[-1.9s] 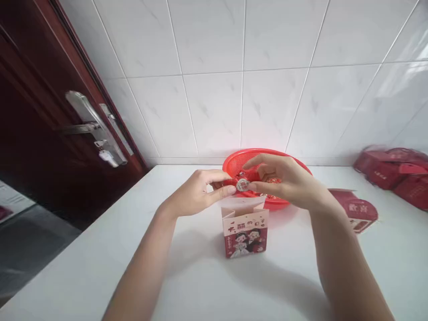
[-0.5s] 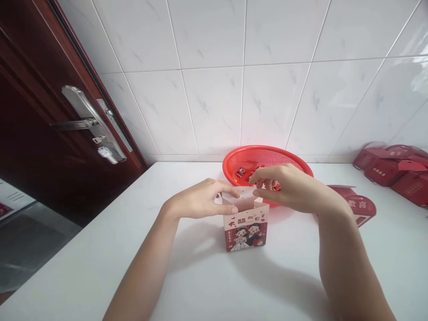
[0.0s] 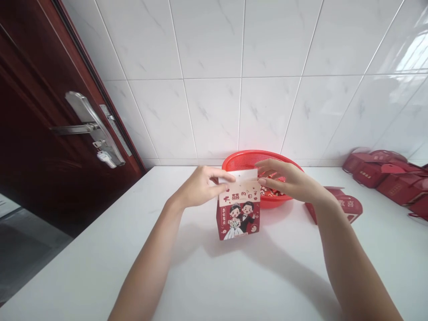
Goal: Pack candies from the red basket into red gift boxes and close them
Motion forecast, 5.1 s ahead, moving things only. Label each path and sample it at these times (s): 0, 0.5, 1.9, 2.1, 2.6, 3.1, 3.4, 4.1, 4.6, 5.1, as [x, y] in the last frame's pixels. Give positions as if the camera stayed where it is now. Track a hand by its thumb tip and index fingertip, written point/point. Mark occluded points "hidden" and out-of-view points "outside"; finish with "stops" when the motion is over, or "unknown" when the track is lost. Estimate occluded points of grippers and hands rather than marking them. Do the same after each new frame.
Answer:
bride-and-groom gift box: [239, 210] [238, 198] [239, 201] [240, 202] [241, 200] [240, 202] [241, 202] stops
left hand: [231, 186]/[236, 183] [222, 162]/[216, 142] [229, 172]/[229, 165] [230, 173]/[229, 170] [235, 175]/[229, 155] [236, 171]/[235, 168] [237, 170]/[237, 166] [235, 166]/[238, 165] [235, 167]/[238, 171] [234, 166]/[236, 172]
right hand: [257, 179]/[254, 171] [250, 173]/[243, 173] [254, 166]/[250, 166] [253, 167]/[253, 172] [255, 167]/[254, 171] [255, 168]/[256, 173] [253, 168]/[253, 176] stops

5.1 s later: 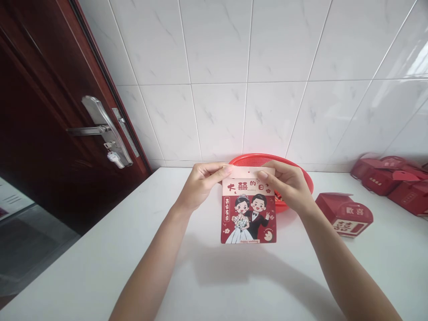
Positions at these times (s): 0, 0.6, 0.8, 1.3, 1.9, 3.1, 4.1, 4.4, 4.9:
bride-and-groom gift box: [248, 207] [249, 206] [248, 206] [249, 206] [250, 206] [286, 233] [336, 222] [345, 215] [350, 211]
red gift box with rounded flaps: [345, 215] [345, 215] [345, 215] [345, 215] [345, 215] [342, 213] [364, 199] [370, 197] [378, 203]
left hand: [239, 169]/[241, 175] [243, 172]/[239, 187] [244, 172]/[240, 187] [242, 172]/[240, 187] [244, 173]/[238, 188] [282, 239]/[279, 215] [320, 227]/[321, 212] [318, 215]/[327, 206] [327, 230]/[324, 208]
right hand: [258, 172]/[259, 181] [258, 173]/[260, 182] [257, 173]/[258, 181] [257, 174]/[257, 181] [257, 174]/[257, 181] [353, 207]/[359, 206] [368, 196]/[364, 203] [384, 193]/[364, 192] [359, 202]/[366, 194]

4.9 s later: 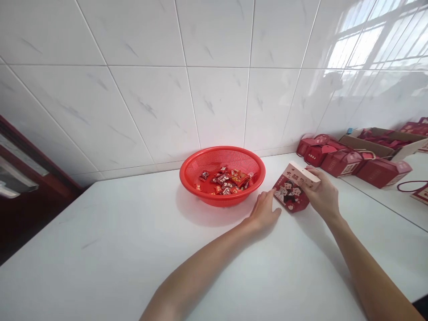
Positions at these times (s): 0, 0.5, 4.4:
bride-and-groom gift box: [294, 188] [321, 181] [304, 187]
red gift box with rounded flaps: [310, 178] [335, 186] hidden
left hand: [280, 210]/[277, 190] [219, 257]/[227, 249] unknown
right hand: [299, 179]/[304, 171] [325, 174]/[341, 165] unknown

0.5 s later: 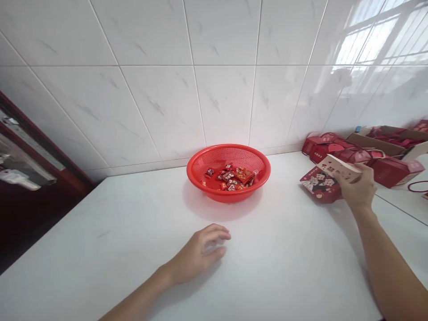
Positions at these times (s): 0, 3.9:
bride-and-groom gift box: [328, 179] [310, 186]

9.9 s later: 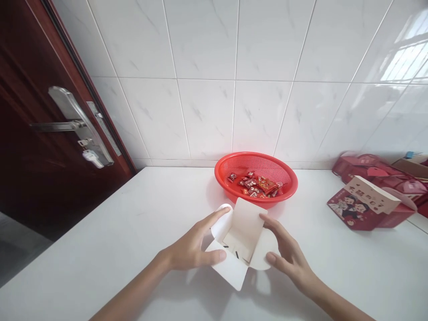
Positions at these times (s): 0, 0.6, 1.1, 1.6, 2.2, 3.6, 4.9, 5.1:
red gift box with rope handle: [241, 243] [231, 243] [233, 233] stops
left hand: [227, 255]/[228, 207] [216, 242]/[219, 205] [199, 207]/[207, 200] [209, 214]/[214, 211] [212, 216]/[218, 214] [217, 218]/[224, 217] [239, 164]/[238, 167] [240, 165]/[238, 168]
right hand: [266, 251]/[259, 216] [274, 200]/[265, 201] [265, 200]/[252, 192] [242, 188]/[247, 185] [242, 199]/[240, 189] [236, 171]/[234, 172] [237, 168]/[233, 160] [237, 166]/[234, 160]

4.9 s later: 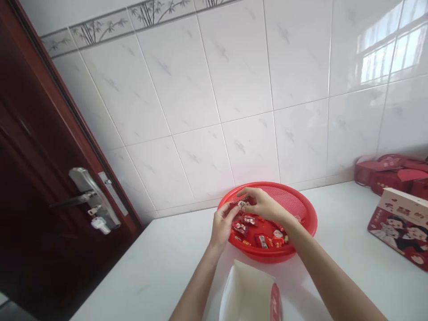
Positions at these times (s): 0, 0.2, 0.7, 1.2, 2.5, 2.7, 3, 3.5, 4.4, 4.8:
dark red candy with round white label: [241, 205] [240, 206] [241, 207] [244, 212] [240, 208] [241, 209] [238, 216] [239, 215] [246, 216] [248, 218]
red candy with rectangular white label: [262, 241] [262, 241] [262, 241] [260, 239] [247, 192] [247, 189] [244, 202] [241, 202] [243, 205] [244, 208]
left hand: [240, 204]/[242, 205] [243, 205]/[243, 206] [242, 206]/[242, 211] [242, 207]/[241, 215] [238, 205]/[235, 198] [239, 206]/[239, 202] [240, 206]/[241, 204] [243, 206]/[241, 205] [244, 207]/[242, 207] [246, 209]/[243, 208]
right hand: [241, 208]/[236, 198] [240, 205]/[237, 198] [245, 197]/[248, 204] [268, 253]/[264, 239] [249, 186]/[251, 192] [249, 183]/[251, 188] [246, 190]/[253, 199] [247, 194]/[244, 194] [286, 236]/[276, 235] [289, 250]/[279, 242]

